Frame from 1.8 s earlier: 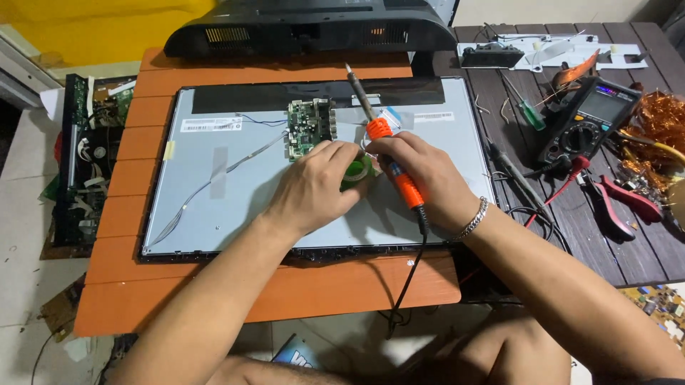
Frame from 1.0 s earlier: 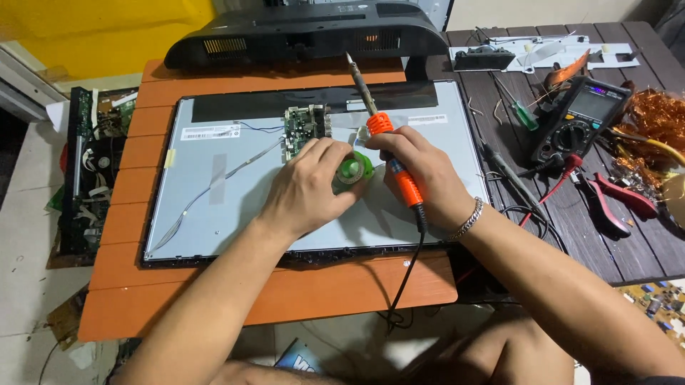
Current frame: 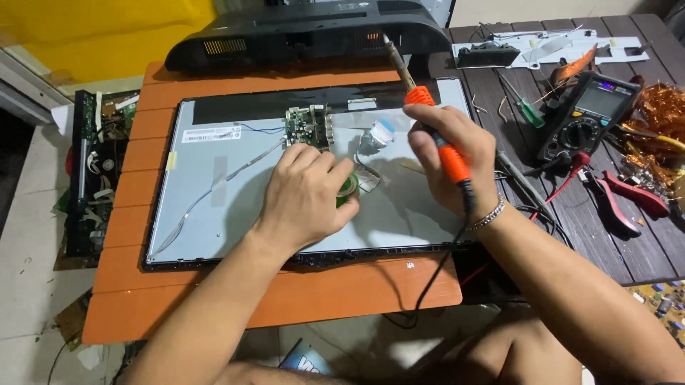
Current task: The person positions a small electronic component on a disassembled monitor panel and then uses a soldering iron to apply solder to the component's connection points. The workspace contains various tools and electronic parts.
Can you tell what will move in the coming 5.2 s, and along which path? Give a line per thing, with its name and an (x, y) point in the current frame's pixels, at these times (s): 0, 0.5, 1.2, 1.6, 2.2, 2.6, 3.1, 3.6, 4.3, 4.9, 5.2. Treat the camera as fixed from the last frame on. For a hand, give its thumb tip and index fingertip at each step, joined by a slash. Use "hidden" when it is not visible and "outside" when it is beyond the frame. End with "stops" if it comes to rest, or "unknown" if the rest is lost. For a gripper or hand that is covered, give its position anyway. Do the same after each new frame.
orange soldering iron: (420, 99) (478, 175) (455, 220) (450, 221) (445, 228) (445, 231) (445, 231) stops
left hand: (355, 191)/(343, 176) (347, 186)/(342, 179) (343, 193)/(350, 175) stops
right hand: (417, 132)/(408, 111) (516, 185)/(504, 175) (488, 231)/(478, 216) (480, 232)/(472, 216) (473, 243)/(465, 232) (472, 250)/(466, 236) (473, 250)/(467, 236) (471, 250)/(464, 236) (469, 256)/(460, 238) stops

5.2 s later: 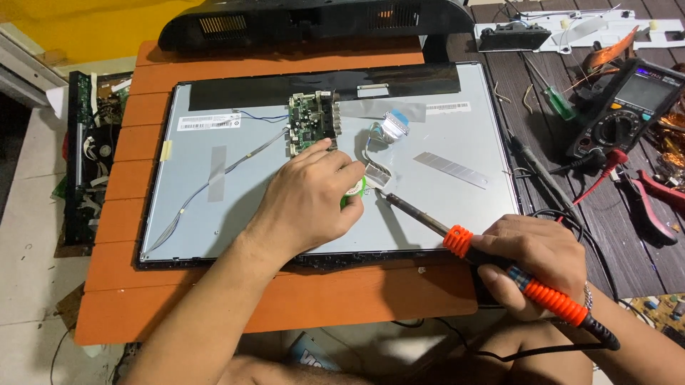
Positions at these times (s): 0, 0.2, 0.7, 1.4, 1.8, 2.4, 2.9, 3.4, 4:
orange soldering iron: (457, 241) (457, 241) (459, 240) (457, 241) (455, 239) (456, 240) (463, 245) (496, 230) (521, 218)
green solder spool: (354, 189) (354, 189) (354, 189) (355, 189) (354, 186) (358, 174) (343, 171) (332, 188) (332, 188)
left hand: (350, 190)/(355, 180) (349, 190)/(355, 181) (350, 190)/(355, 179) (350, 190)/(357, 178) (350, 187)/(359, 174) (363, 169)/(367, 141) (369, 169)/(340, 156) (326, 130)/(328, 138) (377, 168)/(363, 117)
right hand: (487, 267)/(476, 246) (486, 268)/(476, 245) (488, 267)/(477, 246) (485, 267)/(474, 245) (484, 266)/(473, 246) (484, 266)/(473, 246) (496, 275)/(484, 251) (532, 260)/(524, 236) (557, 252)/(547, 226)

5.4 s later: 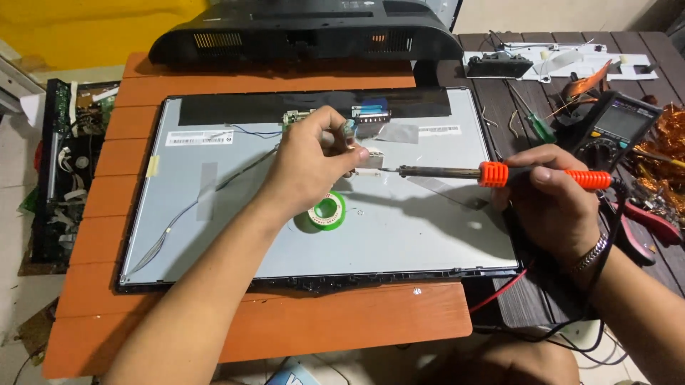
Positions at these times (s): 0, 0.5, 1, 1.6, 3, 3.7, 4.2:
flat ribbon cable with connectors: (362, 135) (359, 132) (356, 129) (351, 124) stops

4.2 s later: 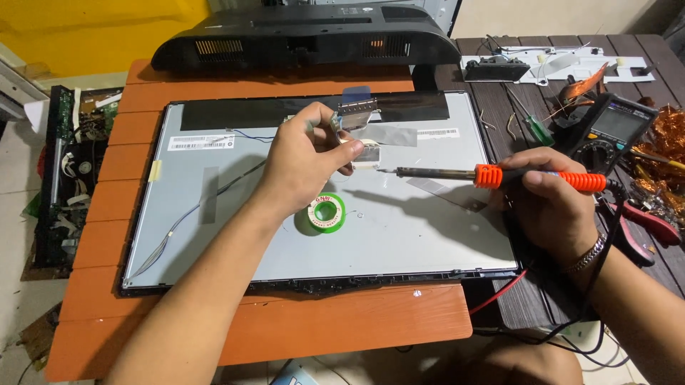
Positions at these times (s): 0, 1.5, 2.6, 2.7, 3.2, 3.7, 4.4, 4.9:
orange soldering iron: (489, 176) (490, 174) (491, 176) (493, 174) (514, 168) (564, 144) (535, 136) (508, 147)
flat ribbon cable with connectors: (354, 127) (358, 130) (356, 128) (358, 128) (361, 128) (378, 150) stops
left hand: (361, 145)/(337, 142) (363, 150)/(339, 139) (361, 146)/(340, 138) (361, 147)/(339, 139) (364, 151)/(344, 141) (334, 141)/(329, 140) (284, 207)/(282, 178) (345, 181)/(345, 177)
right hand: (527, 183)/(508, 170) (530, 182)/(508, 168) (533, 184)/(510, 168) (533, 183)/(510, 166) (556, 176)/(535, 161) (612, 154)/(589, 140) (576, 153)/(558, 135) (543, 170)/(525, 146)

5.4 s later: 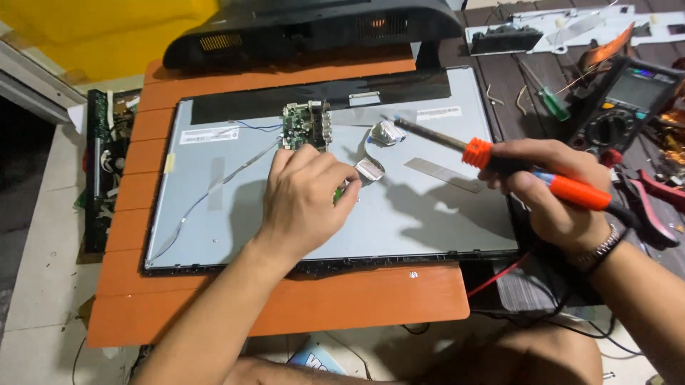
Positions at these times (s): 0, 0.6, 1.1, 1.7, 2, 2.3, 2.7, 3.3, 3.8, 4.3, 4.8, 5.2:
orange soldering iron: (478, 153) (475, 191) (463, 205) (458, 207) (456, 208) (455, 208) (453, 209) (458, 207) (494, 158) (497, 141) (488, 145) (485, 146)
right hand: (516, 173)/(501, 150) (518, 204)/(495, 187) (496, 223)/(479, 208) (488, 224)/(471, 208) (486, 228)/(470, 212) (485, 230)/(470, 212) (483, 229)/(468, 213) (488, 227)/(472, 210) (520, 202)/(512, 170) (507, 191)/(497, 168) (498, 190)/(487, 172) (497, 192)/(486, 172)

